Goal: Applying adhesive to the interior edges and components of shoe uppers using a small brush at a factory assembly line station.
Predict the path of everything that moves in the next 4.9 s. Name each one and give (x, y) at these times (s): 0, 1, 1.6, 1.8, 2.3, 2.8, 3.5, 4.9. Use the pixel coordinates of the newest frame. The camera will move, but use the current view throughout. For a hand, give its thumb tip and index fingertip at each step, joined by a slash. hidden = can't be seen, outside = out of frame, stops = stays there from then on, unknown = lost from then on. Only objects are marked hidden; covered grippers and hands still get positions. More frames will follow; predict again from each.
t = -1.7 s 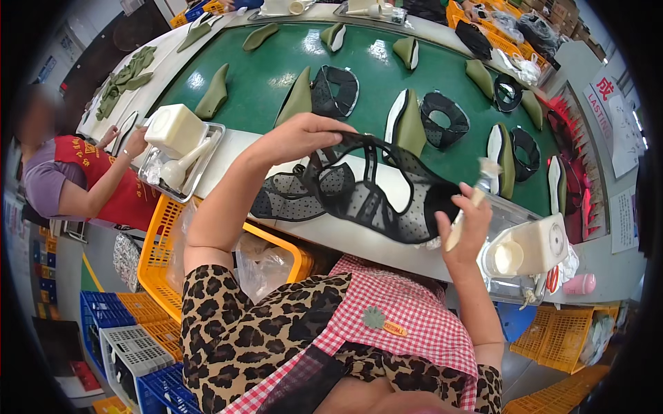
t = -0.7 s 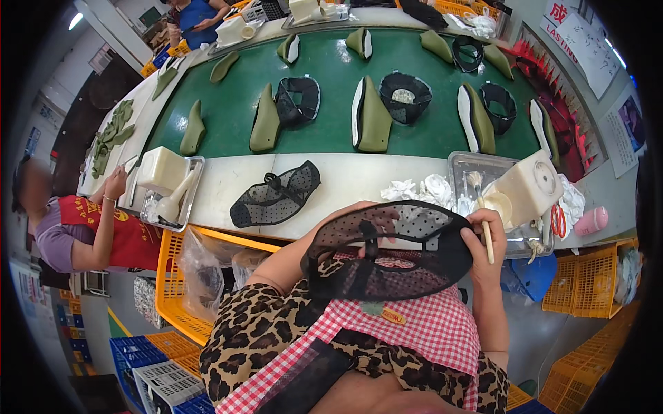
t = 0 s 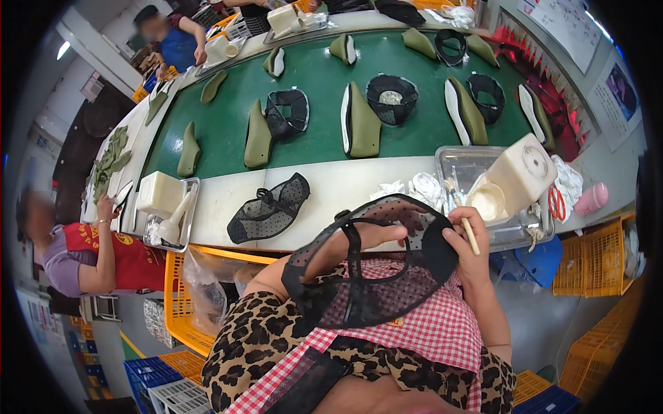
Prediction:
black dotted mesh shoe upper: (371, 264) (388, 237) (386, 238) (388, 236) (398, 229) (401, 230) (405, 204) (398, 182)
small wooden-handled glue brush: (466, 226) (494, 220) (486, 221) (484, 233) (490, 228) (499, 226) (476, 239) (462, 207)
left hand: (405, 231)/(420, 211) (435, 215)/(440, 228) (441, 212)/(442, 216) (439, 200)/(443, 205) (437, 181)/(443, 182) (437, 181)/(445, 182) (418, 147)/(429, 142) (389, 145)/(421, 164)
right hand: (444, 234)/(451, 216) (485, 218)/(485, 212) (476, 222)/(477, 214) (475, 233)/(477, 227) (482, 226)/(484, 221) (492, 221)/(492, 216) (469, 233)/(468, 227) (436, 217)/(458, 192)

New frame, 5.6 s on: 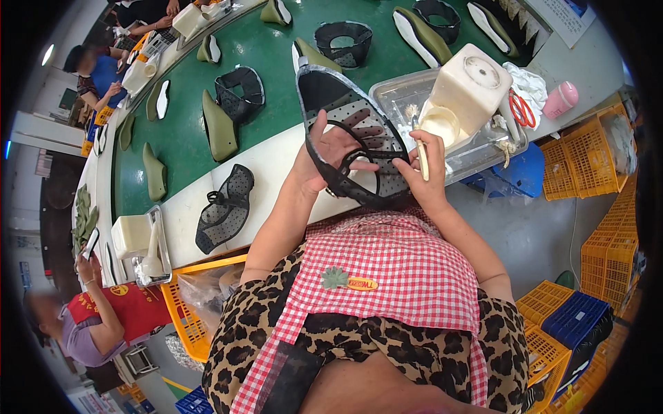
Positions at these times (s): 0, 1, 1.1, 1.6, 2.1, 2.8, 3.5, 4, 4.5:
black dotted mesh shoe upper: (352, 140) (351, 114) (350, 112) (354, 92) (353, 101) (363, 113) (370, 150) (368, 153) (368, 162)
small wooden-handled glue brush: (420, 145) (418, 158) (417, 164) (419, 136) (423, 140) (428, 143) (424, 167) (411, 187) (411, 213)
left hand: (320, 106)/(372, 115) (331, 86)/(365, 95) (327, 84)/(362, 92) (329, 64)/(367, 76) (326, 72)/(370, 86) (336, 94)/(383, 105) (363, 143)/(379, 125) (353, 148)/(381, 136) (363, 158)/(381, 136)
right hand: (399, 161)/(411, 135) (411, 160)/(411, 150) (411, 166)/(411, 156) (412, 139)/(412, 126) (415, 140)/(415, 130) (418, 145)/(418, 136) (411, 170)/(409, 161) (402, 189)/(399, 182) (401, 219)/(393, 213)

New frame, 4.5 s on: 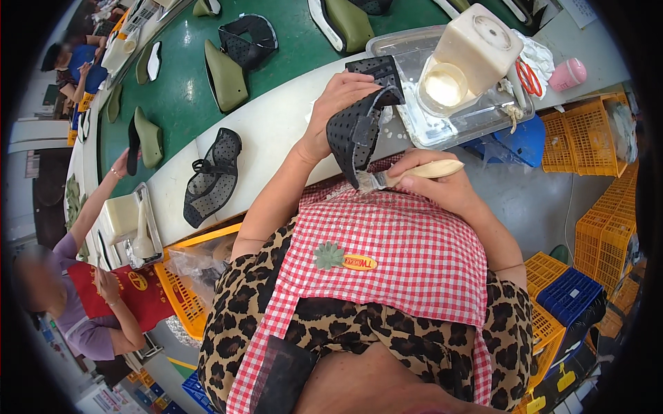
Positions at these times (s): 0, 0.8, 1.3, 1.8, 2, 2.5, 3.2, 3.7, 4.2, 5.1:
black dotted mesh shoe upper: (363, 119) (360, 116) (360, 113) (364, 107) (357, 92) (376, 98) (356, 71) (196, 74) stops
black dotted mesh shoe upper: (212, 178) (212, 178) (212, 178) (212, 178) (212, 178) (212, 178) (212, 178) (212, 178) (219, 174) (298, 121)
small wooden-handled glue brush: (412, 175) (425, 127) (431, 135) (417, 132) (459, 126) (420, 23) outside (396, 61) (356, 94) (363, 75)
left hand: (359, 113)/(378, 90) (338, 108)/(369, 84) (344, 108)/(371, 86) (344, 97)/(371, 84) (321, 79)/(357, 77) (349, 83)/(363, 85) (260, 90)/(269, 78) (149, 124)/(152, 119) (261, 136)/(233, 117) (222, 108)/(205, 76)
right hand: (402, 181)/(393, 175) (409, 129)/(405, 121) (413, 136)/(407, 127) (407, 134)/(404, 128) (447, 125)/(439, 109) (400, 55)/(383, 6) outside (385, 70)/(379, 57) (349, 103)/(346, 96) (350, 88)/(349, 73)

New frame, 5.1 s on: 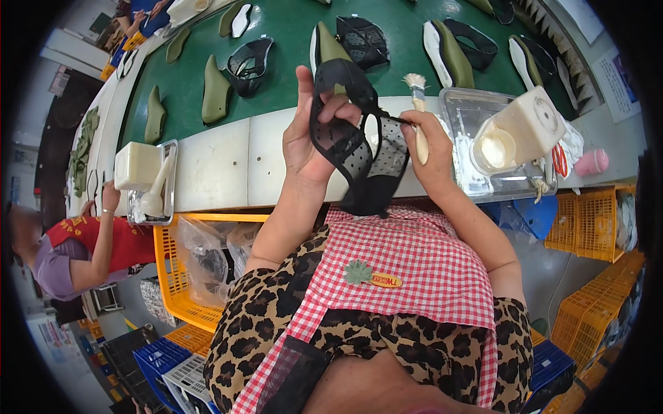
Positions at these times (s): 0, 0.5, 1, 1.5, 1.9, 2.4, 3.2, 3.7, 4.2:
black dotted mesh shoe upper: (360, 140) (402, 187) (390, 170) (415, 197) (399, 171) (393, 219) (422, 200) (410, 215) (392, 210)
small wooden-handled glue brush: (418, 120) (430, 106) (450, 157) (457, 146) (459, 153) (455, 162) (467, 160) (464, 164) (454, 168)
left hand: (303, 103)/(296, 69) (373, 163)/(383, 125) (314, 122)/(356, 112) (389, 196)/(406, 184) (333, 148)/(380, 137) (302, 188)/(312, 126) (402, 186)/(415, 154) (387, 201)/(416, 144) (409, 191)/(425, 176)
right hand: (404, 128)/(409, 114) (420, 113)/(421, 104) (423, 169)/(436, 148) (453, 158)/(449, 147) (448, 158)/(451, 149) (436, 168)/(446, 159) (449, 170)/(456, 159) (449, 174)/(453, 164) (443, 175)/(447, 165)

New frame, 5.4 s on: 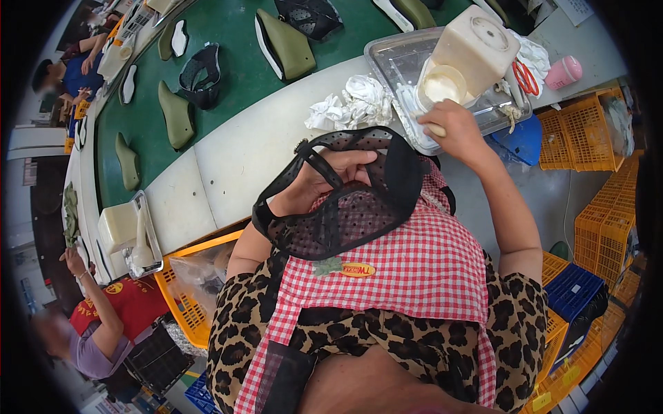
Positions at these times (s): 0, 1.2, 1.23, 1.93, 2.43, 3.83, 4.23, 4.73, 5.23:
black dotted mesh shoe upper: (342, 194) (346, 175) (346, 175) (363, 157) (383, 141) (377, 139) (386, 141) (376, 125) (349, 101)
small wooden-handled glue brush: (431, 125) (446, 135) (447, 134) (457, 146) (480, 133) (478, 132) (463, 128) (471, 125) (421, 79)
left hand: (374, 153)/(391, 147) (373, 128)/(385, 121) (373, 126)/(384, 119) (370, 103)/(379, 90) (398, 91)/(407, 84) (387, 87)/(396, 78) (401, 91)/(410, 85) (367, 67)/(377, 49) (309, 60)/(329, 43)
right hand: (428, 128)/(424, 120) (438, 138)/(436, 127) (439, 137)/(437, 126) (447, 143)/(451, 135) (471, 128)/(474, 122) (469, 127)/(471, 118) (458, 125)/(461, 118) (455, 130)/(460, 113) (393, 105)/(412, 68)

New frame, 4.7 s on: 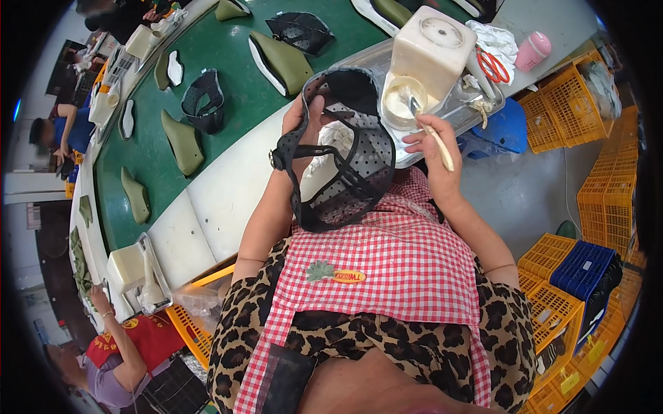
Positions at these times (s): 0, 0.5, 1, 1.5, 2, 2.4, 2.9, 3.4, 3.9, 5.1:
black dotted mesh shoe upper: (337, 150) (306, 133) (296, 142) (295, 131) (301, 120) (306, 120) (316, 129) (286, 108) (276, 105) (277, 117)
small wooden-handled glue brush: (430, 132) (370, 98) (354, 106) (393, 127) (432, 148) (418, 119) (373, 89) (398, 118) (381, 126) (372, 123)
left hand: (319, 96)/(327, 76) (263, 102)/(281, 79) (302, 128)/(314, 114) (299, 111)/(315, 102) (295, 92)/(310, 86) (304, 93)/(320, 85) (314, 100)/(329, 90) (285, 84)/(305, 73) (271, 83)/(291, 70) (253, 94)/(298, 106)
right hand: (414, 140)/(418, 122) (347, 129)/(358, 90) (345, 116)/(344, 96) (390, 129)/(385, 125) (420, 150)/(420, 144) (407, 118)/(404, 113) (363, 93)/(360, 80) (383, 120)/(381, 108) (371, 128)/(369, 117) (357, 137)/(362, 115)

